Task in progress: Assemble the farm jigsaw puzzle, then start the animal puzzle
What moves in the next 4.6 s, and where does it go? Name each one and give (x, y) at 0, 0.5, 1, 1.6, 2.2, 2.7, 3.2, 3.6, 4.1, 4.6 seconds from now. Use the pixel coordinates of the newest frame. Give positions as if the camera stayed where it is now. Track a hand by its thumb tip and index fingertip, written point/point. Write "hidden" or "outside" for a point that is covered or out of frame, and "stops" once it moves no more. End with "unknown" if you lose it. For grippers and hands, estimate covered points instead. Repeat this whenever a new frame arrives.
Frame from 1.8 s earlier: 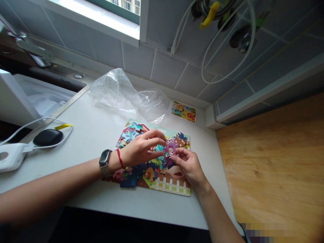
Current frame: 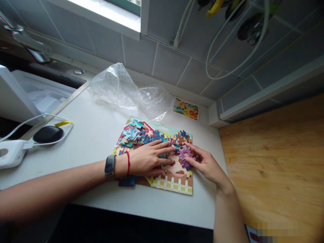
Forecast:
purple puzzle piece: (185, 155) (183, 156) (183, 158) (184, 160) (183, 161) (181, 160) (180, 159) stops
left hand: (165, 173)/(173, 163) (165, 161)/(167, 157) (166, 186)/(176, 176) (168, 202)/(181, 177) (171, 194)/(180, 173) (170, 191)/(181, 174) (171, 178)/(169, 172) (165, 160)/(171, 149) (165, 159)/(168, 154) (165, 161)/(165, 157)
right hand: (185, 158)/(184, 143) (182, 159)/(182, 146) (179, 156)/(183, 149) (182, 155)/(181, 149) (184, 161)/(184, 154) (182, 154)/(182, 153) (182, 152)/(182, 153) (180, 150)/(180, 152) (180, 150)/(178, 142) (175, 148)/(176, 144)

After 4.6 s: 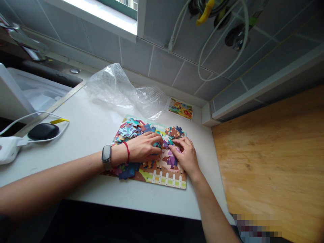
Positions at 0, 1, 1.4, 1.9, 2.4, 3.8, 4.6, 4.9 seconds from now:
left hand: (160, 157)/(160, 154) (149, 128)/(149, 128) (145, 146)/(142, 145) (113, 182)/(117, 165) (123, 173)/(125, 169) (110, 174)/(116, 169) (111, 174)/(117, 170) (146, 169)/(150, 159)
right hand: (170, 145)/(171, 142) (177, 145)/(176, 145) (172, 160)/(168, 154) (154, 190)/(150, 180) (131, 177)/(126, 162) (143, 164)/(139, 160) (135, 174)/(133, 159) (156, 155)/(151, 142)

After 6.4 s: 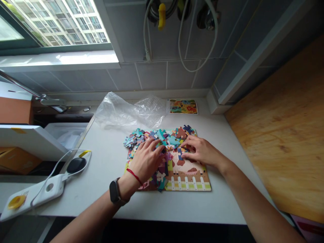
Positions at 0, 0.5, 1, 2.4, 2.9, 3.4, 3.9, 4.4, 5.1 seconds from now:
navy blue puzzle piece: (188, 129) (188, 129) (188, 129) (188, 129) (192, 132) (201, 127) (204, 131) (205, 130) (207, 129)
left hand: (163, 155)/(165, 148) (158, 151)/(162, 146) (156, 158)/(156, 150) (194, 174)/(195, 162) (183, 172)/(183, 159) (180, 151)/(180, 143) (177, 150)/(177, 145) (173, 147)/(171, 148) (178, 157)/(180, 152)
right hand: (181, 155)/(180, 148) (186, 138)/(185, 142) (186, 136)/(185, 139) (187, 134)/(185, 126) (191, 131)/(188, 129) (198, 126)/(197, 125) (212, 129)/(207, 127) (198, 132)/(201, 126) (198, 131)/(201, 125)

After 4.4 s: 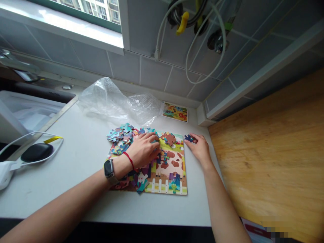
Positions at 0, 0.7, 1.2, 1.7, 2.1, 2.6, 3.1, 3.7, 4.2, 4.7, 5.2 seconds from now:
navy blue puzzle piece: (190, 138) (192, 138) (191, 138) (187, 142) (187, 142) (185, 144) hidden hidden hidden hidden hidden
brown puzzle piece: (170, 138) (170, 138) (170, 138) (170, 138) (170, 138) (170, 138) (175, 136) (177, 138) (176, 139) (175, 139) (179, 145)
left hand: (161, 150)/(158, 149) (164, 160)/(167, 155) (116, 142)/(118, 127) (110, 142)/(111, 135) (115, 140)/(119, 129) (115, 138)/(119, 127) (121, 142)/(124, 133) (125, 140)/(130, 129) (126, 139)/(129, 132) (124, 144)/(125, 135) (160, 159)/(156, 147)
right hand: (185, 139)/(188, 134) (185, 138)/(188, 133) (184, 135)/(185, 133) (183, 136)/(184, 133) (185, 135)/(186, 134) (175, 141)/(177, 134) (173, 141)/(176, 135) (174, 141)/(177, 133) (173, 145)/(176, 137) (172, 145)/(173, 140) (178, 143)/(178, 136)

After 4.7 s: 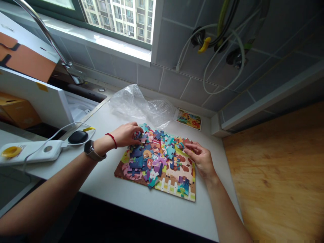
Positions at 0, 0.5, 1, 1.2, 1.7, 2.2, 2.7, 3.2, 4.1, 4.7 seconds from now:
brown puzzle piece: (187, 144) (191, 150) (199, 149) (190, 157) (187, 162) (181, 167) (183, 169) stops
blue and teal plant puzzle piece: (183, 186) (183, 186) (180, 179) hidden hidden hidden hidden hidden (165, 181) (165, 181)
left hand: (141, 141)/(142, 134) (172, 161)/(169, 148) (185, 171)/(181, 162) (181, 162)/(179, 151) (178, 183)/(181, 170) (170, 196)/(170, 182) (175, 181)/(178, 170) (175, 187)/(180, 170) (142, 146)/(146, 134) (136, 139)/(138, 128)
right hand: (185, 149)/(186, 145) (190, 147)/(191, 142) (200, 142)/(200, 142) (190, 151)/(190, 151) (187, 155)/(187, 156) (180, 160)/(183, 161) (181, 160)/(186, 162) (187, 150)/(184, 150) (181, 156)/(183, 160) (182, 153)/(182, 155)

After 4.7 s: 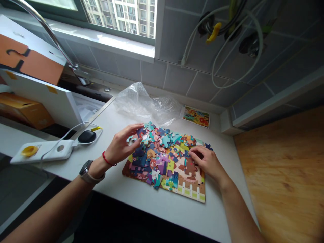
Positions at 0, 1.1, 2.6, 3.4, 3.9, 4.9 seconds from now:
brown puzzle piece: hidden (136, 133) (202, 157) (202, 156) (199, 156) (207, 162)
dark blue and red puzzle piece: (141, 132) (112, 135) (124, 138) stops
left hand: (141, 139)/(143, 127) (112, 139)/(115, 129) (123, 143)/(126, 134) stops
right hand: (190, 152)/(189, 154) (136, 140)/(135, 131) (201, 161)/(199, 154) (208, 158)/(205, 154) (201, 159)/(204, 155) (212, 160)/(209, 163)

